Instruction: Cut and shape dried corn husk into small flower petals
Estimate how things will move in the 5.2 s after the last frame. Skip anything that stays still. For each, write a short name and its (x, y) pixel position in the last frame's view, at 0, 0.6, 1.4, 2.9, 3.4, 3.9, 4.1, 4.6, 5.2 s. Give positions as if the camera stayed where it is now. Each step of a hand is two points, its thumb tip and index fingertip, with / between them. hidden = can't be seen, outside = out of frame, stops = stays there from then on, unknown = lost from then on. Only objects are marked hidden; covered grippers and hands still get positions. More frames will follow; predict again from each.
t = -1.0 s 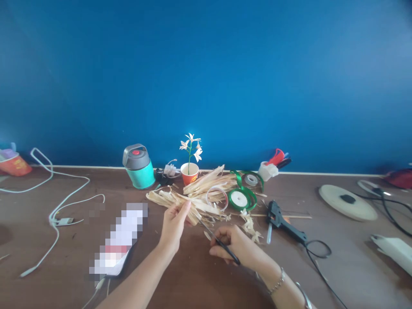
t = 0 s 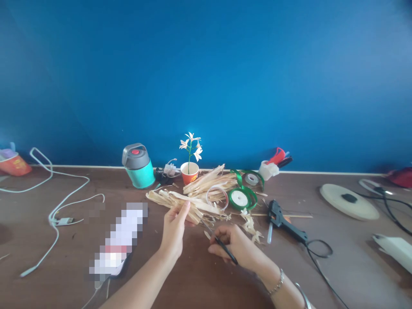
small piece of dried corn husk: (191, 212) (191, 213) (192, 214) (189, 207) (189, 207) (189, 207) (189, 206) (184, 204) (188, 211)

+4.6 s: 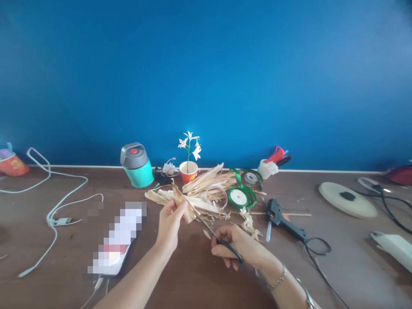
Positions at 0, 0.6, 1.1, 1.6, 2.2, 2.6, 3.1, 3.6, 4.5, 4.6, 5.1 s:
black-handled scissors: (216, 237) (215, 238) (216, 239) (215, 239) (214, 239) (215, 239) (215, 239) (224, 223) (219, 224) (217, 234) (215, 238)
small piece of dried corn husk: (183, 203) (187, 211) (185, 210) (188, 213) (189, 213) (190, 214) (189, 213) (192, 214) (189, 212) (184, 209) (186, 211)
right hand: (210, 251)/(214, 250) (207, 250)/(211, 250) (208, 250)/(212, 249) (206, 248)/(210, 248) (207, 247)/(210, 248) (207, 247)/(210, 247) (207, 248)/(211, 248) (212, 229)/(214, 223) (209, 231)/(211, 233) (207, 241)/(209, 243) (205, 248)/(208, 252)

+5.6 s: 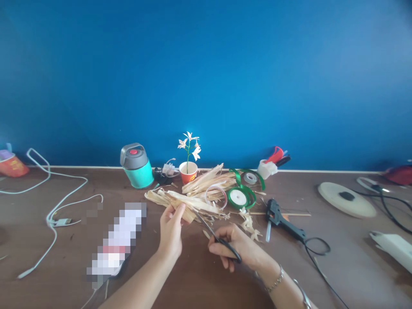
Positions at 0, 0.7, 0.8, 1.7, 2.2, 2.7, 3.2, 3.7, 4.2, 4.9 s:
black-handled scissors: (216, 237) (216, 237) (216, 237) (216, 237) (216, 237) (214, 237) (224, 224) (224, 224) (226, 227) (221, 225)
small piece of dried corn husk: (184, 211) (189, 213) (190, 213) (189, 213) (189, 213) (189, 214) (186, 211) (199, 223) (199, 220) (190, 211)
left hand: (187, 203)/(185, 207) (191, 205)/(189, 211) (192, 205)/(189, 211) (191, 206)/(189, 211) (192, 206)/(190, 212) (192, 206)/(190, 210) (188, 205)/(187, 206) (205, 215)/(204, 217) (204, 215)/(204, 217) (195, 207)/(194, 213)
right hand: (207, 248)/(210, 250) (206, 248)/(209, 251) (205, 248)/(209, 251) (206, 248)/(210, 250) (206, 246)/(210, 250) (205, 246)/(210, 248) (213, 238)/(215, 230) (210, 231)/(215, 220) (210, 232)/(215, 219) (210, 228)/(209, 225)

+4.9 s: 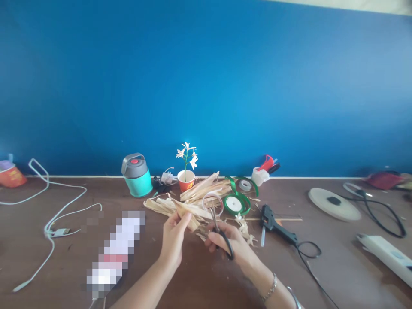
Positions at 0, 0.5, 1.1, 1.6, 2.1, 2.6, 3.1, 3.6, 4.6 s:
black-handled scissors: (218, 230) (210, 245) stops
right hand: (207, 233)/(207, 231) (200, 256)/(201, 255) (200, 249)/(201, 254) (200, 247)/(202, 255) (199, 248)/(203, 256) (199, 250)/(204, 256) (198, 249)/(203, 255) (199, 249)/(204, 256) (205, 253)/(207, 257)

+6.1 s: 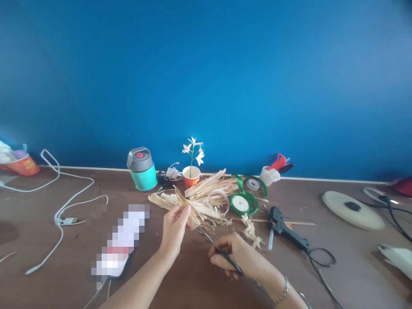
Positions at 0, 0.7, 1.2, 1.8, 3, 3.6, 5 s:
small piece of dried corn husk: (189, 213) (190, 213) (189, 213) (191, 215) (196, 218) (199, 220) (186, 214)
left hand: (192, 205)/(192, 213) (192, 206)/(191, 215) (192, 206)/(192, 212) (193, 207)/(193, 212) (197, 211)/(198, 215) (198, 212)/(200, 217) (188, 206)/(188, 211)
right hand: (212, 260)/(212, 262) (212, 257)/(212, 261) (213, 256)/(213, 258) (213, 255)/(213, 256) (212, 252)/(212, 253) (212, 248)/(212, 251) (214, 256)/(214, 258)

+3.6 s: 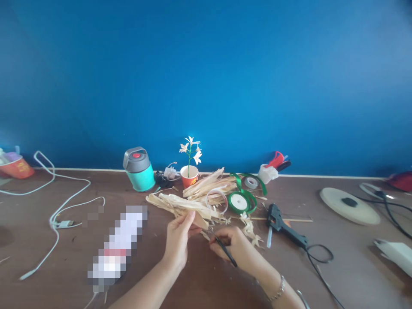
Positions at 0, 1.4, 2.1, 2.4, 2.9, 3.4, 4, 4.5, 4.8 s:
black-handled scissors: (218, 240) (218, 243) (217, 242) (217, 243) (219, 242) (219, 242) (220, 243) (221, 244) (225, 232)
small piece of dried corn husk: (197, 220) (184, 214) (188, 211) (189, 211) (191, 214) stops
left hand: (196, 211)/(199, 216) (186, 206)/(186, 210) (191, 209)/(188, 219) (190, 208)/(188, 219) (195, 209)/(189, 222) (195, 209)/(188, 222) (196, 210)/(190, 221) (197, 212)/(193, 220) (196, 211)/(193, 216)
right hand: (211, 247)/(211, 250) (213, 255)/(213, 257) (212, 252)/(211, 254) (212, 253)/(212, 255) (213, 253)/(213, 256) (213, 254)/(213, 257) (214, 254)/(216, 259) (218, 254)/(218, 258) (214, 246)/(214, 237)

